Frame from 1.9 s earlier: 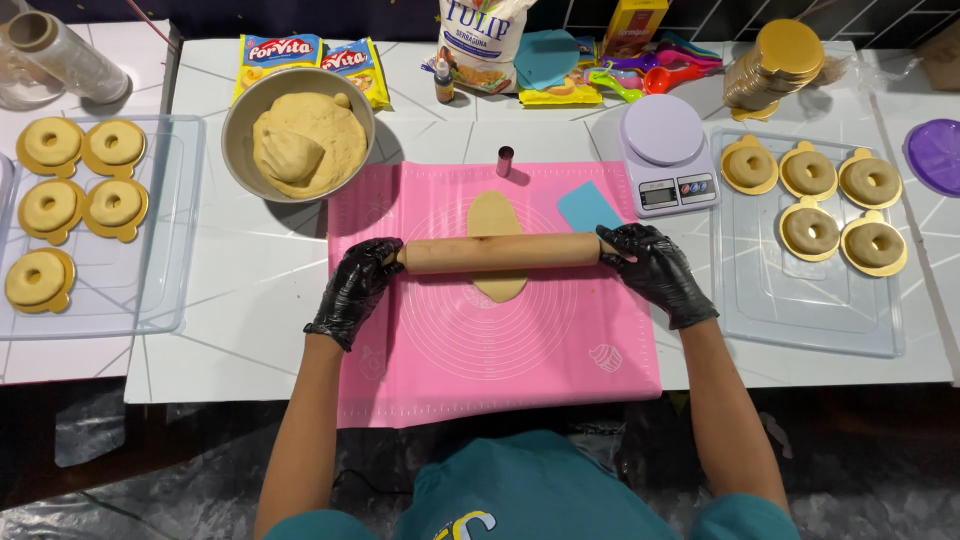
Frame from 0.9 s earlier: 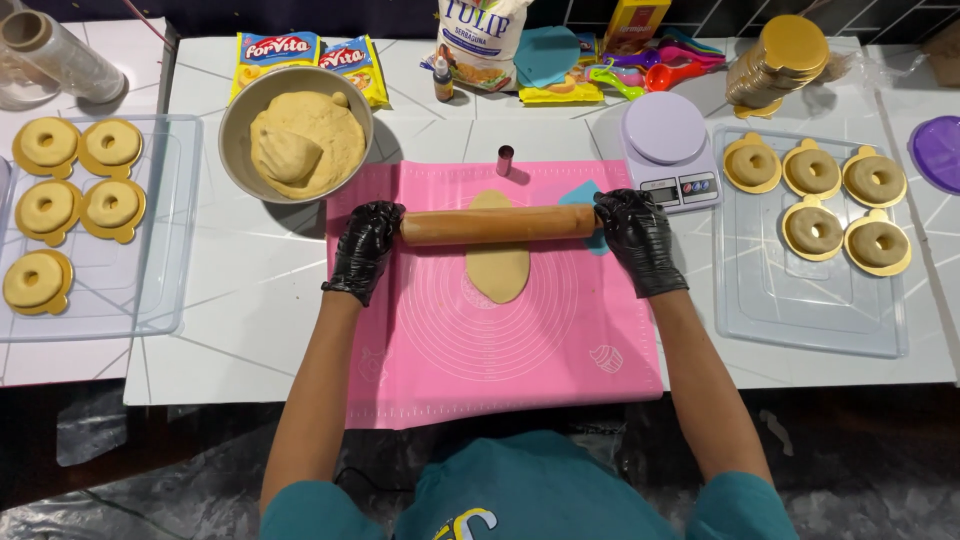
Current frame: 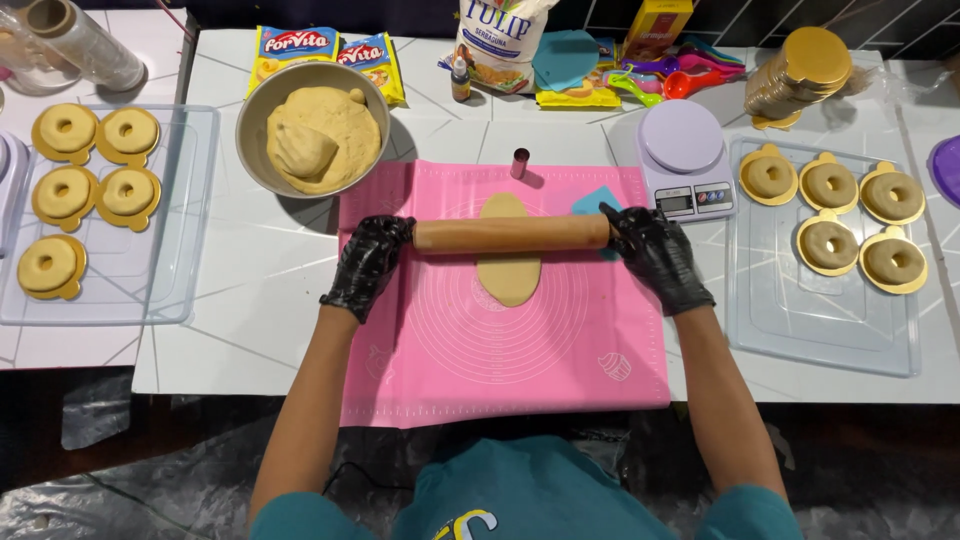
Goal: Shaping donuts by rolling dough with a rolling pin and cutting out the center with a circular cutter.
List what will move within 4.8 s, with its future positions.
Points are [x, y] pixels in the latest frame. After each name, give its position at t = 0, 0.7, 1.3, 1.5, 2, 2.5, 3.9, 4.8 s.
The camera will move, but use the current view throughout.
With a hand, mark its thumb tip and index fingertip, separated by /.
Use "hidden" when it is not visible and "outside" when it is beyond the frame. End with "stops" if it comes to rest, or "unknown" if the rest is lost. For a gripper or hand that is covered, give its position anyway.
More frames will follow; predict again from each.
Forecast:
wooden rolling pin: [511, 234] [510, 219] [523, 268] [540, 177] [537, 121] [513, 115] stops
blue plastic dough scraper: [600, 213] [600, 213] [600, 213] [600, 213] [600, 213] [600, 213] [437, 273] [596, 258]
left hand: [402, 242]/[409, 223] [407, 222]/[403, 205] [411, 279]/[413, 264] [420, 187]/[418, 173] [433, 117]/[437, 102] [420, 139]/[424, 112] [444, 179]/[444, 160] [446, 186]/[445, 164]
right hand: [613, 239]/[605, 211] [610, 218]/[606, 198] [631, 269]/[629, 244] [644, 179]/[660, 157] [627, 131]/[634, 109] [607, 138]/[617, 117] [469, 273]/[462, 268] [615, 263]/[603, 251]

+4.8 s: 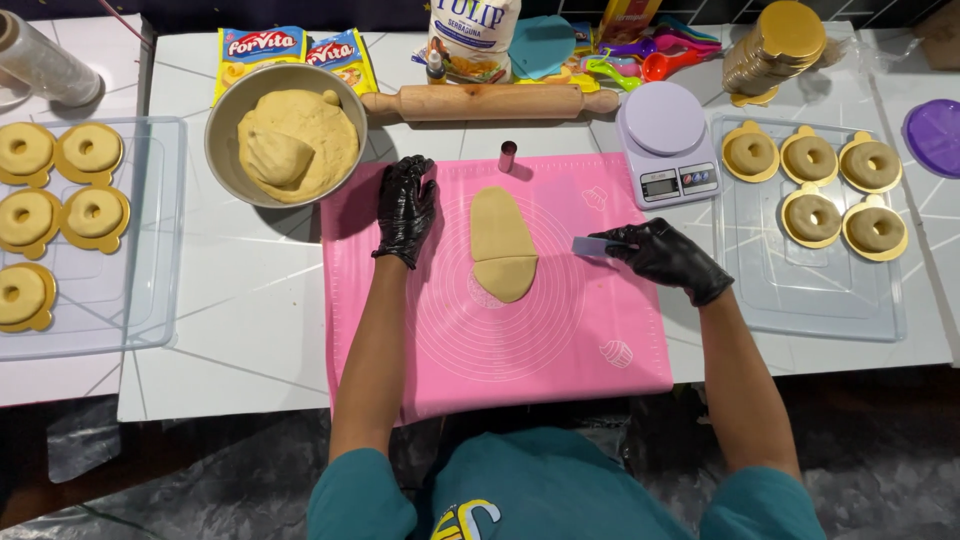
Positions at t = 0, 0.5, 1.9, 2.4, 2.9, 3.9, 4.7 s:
large flattened dough piece: [502, 243] [502, 243] [502, 242] [502, 245] [499, 263] [519, 220] [499, 223]
left hand: [431, 183]/[430, 160] [433, 182]/[431, 160] [437, 187]/[431, 162] [438, 187]/[431, 163] [449, 191]/[432, 163] stops
right hand: [609, 250]/[596, 239] [596, 224]/[608, 186] [493, 202]/[498, 185] [503, 197]/[506, 197] [494, 247]/[491, 240] [531, 196]/[527, 187] [581, 213]/[591, 184]

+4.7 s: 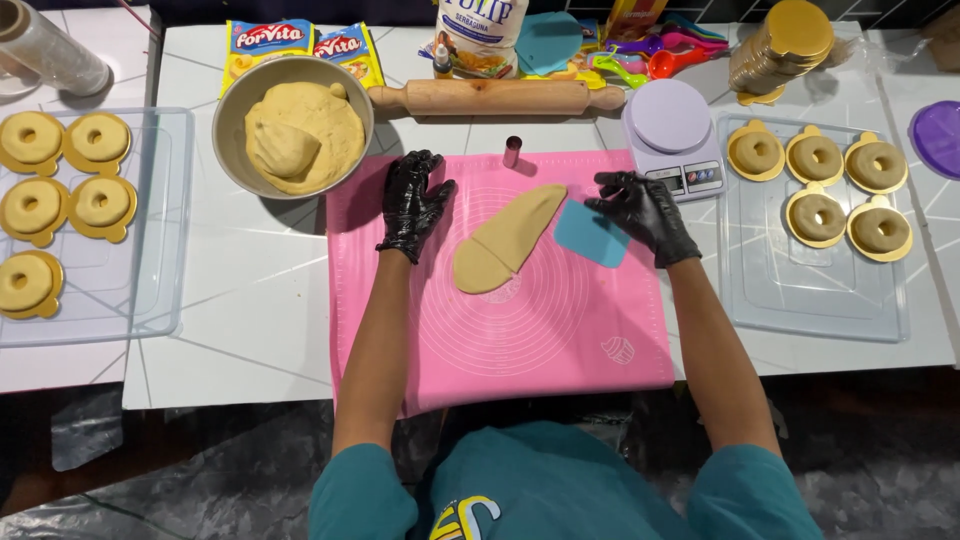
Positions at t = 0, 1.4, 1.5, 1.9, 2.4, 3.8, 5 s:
blue plastic dough scraper: [591, 234] [474, 237] [472, 237] [465, 232] [474, 239] [609, 224] [609, 224]
large flattened dough piece: [510, 239] [510, 239] [510, 239] [510, 239] [510, 239] [516, 226] [673, 97]
right hand: [586, 210]/[596, 181] [497, 252]/[491, 213] [497, 252]/[491, 213] [491, 251]/[481, 222] [498, 252]/[497, 244] [550, 201]/[553, 185] [735, 35]/[738, 27]

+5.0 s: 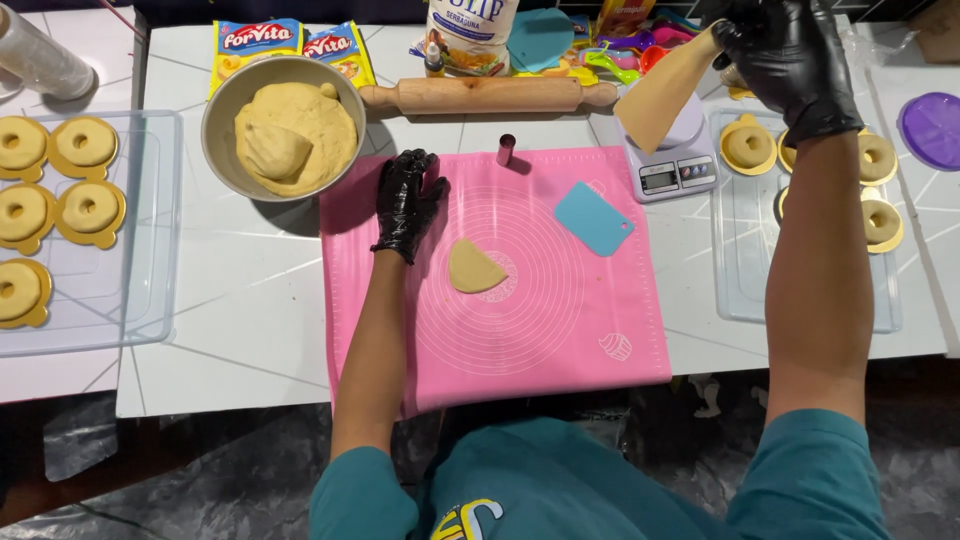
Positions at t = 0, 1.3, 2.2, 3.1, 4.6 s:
blue plastic dough scraper: [594, 219] [594, 219] [594, 219] [560, 230] [544, 249]
large flattened dough piece: [665, 93] [665, 115] stops
right hand: [725, 30]/[728, 23] [718, 67]/[704, 66] [461, 249]/[452, 237] [554, 236]/[567, 198] [549, 238]/[543, 203]

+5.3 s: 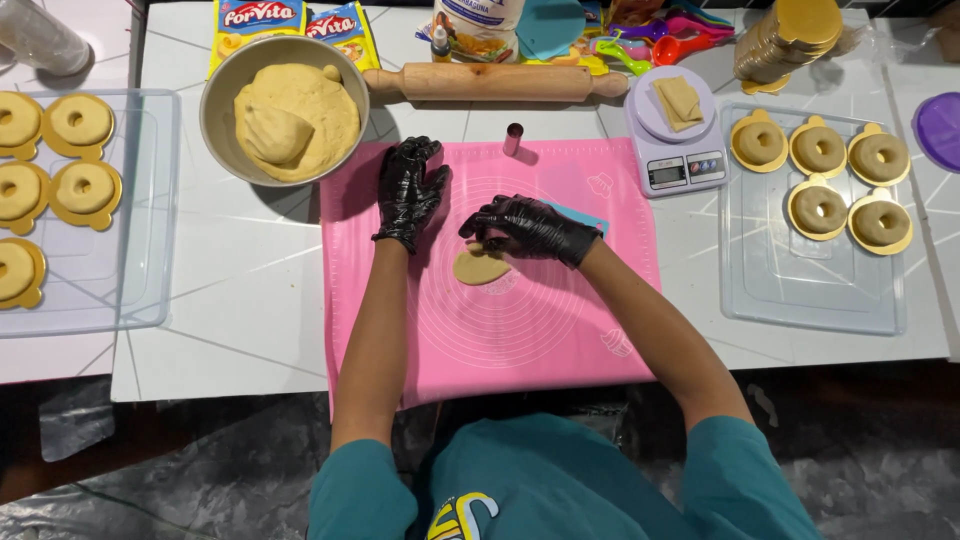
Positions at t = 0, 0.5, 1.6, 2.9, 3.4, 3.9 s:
rounded dough offcut: [480, 268] [480, 268] [475, 270] [483, 175] hidden hidden
small dough sliver: [478, 247] [552, 183] [686, 97] hidden hidden hidden
left hand: [446, 171]/[437, 145] [444, 172]/[436, 146] [446, 169]/[438, 143] [474, 163]/[473, 154] [312, 125]/[273, 92] [323, 139]/[284, 103]
right hand: [476, 245]/[470, 230] [562, 178]/[554, 166] [475, 261]/[455, 247] [523, 183]/[518, 169] [539, 188]/[523, 181] [642, 125]/[638, 107]

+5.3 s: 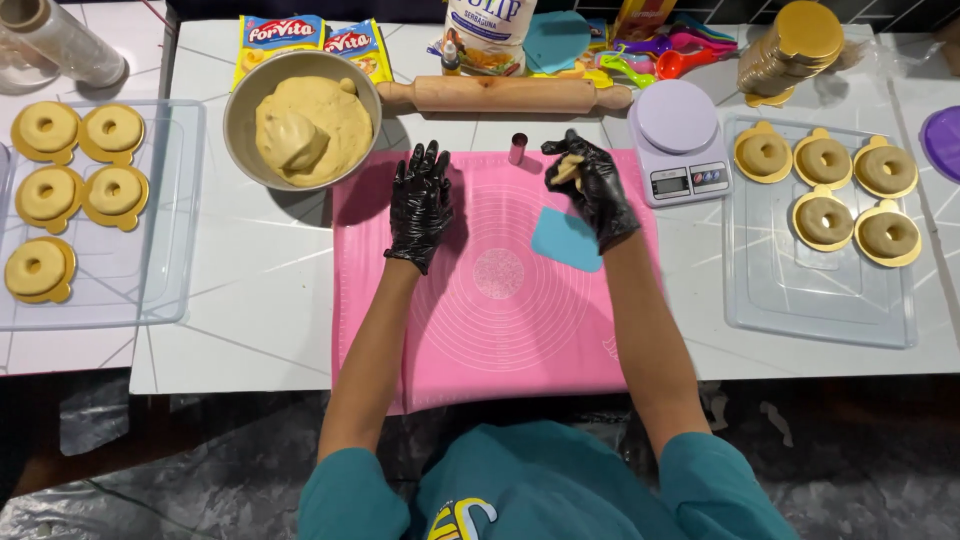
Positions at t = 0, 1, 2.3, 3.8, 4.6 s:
small metal cylinder cutter: [518, 148] [518, 148] [540, 181] hidden [470, 109]
large flattened dough piece: [567, 170] hidden [585, 132] [569, 175] [534, 170]
left hand: [446, 180]/[445, 149] [426, 156]/[415, 152] [528, 171]/[512, 143] [476, 120]/[471, 102] [477, 110]/[459, 90]
right hand: [562, 154]/[559, 144] [596, 156]/[598, 159] [605, 110]/[585, 105] [583, 138]/[562, 166] [565, 138]/[548, 160]

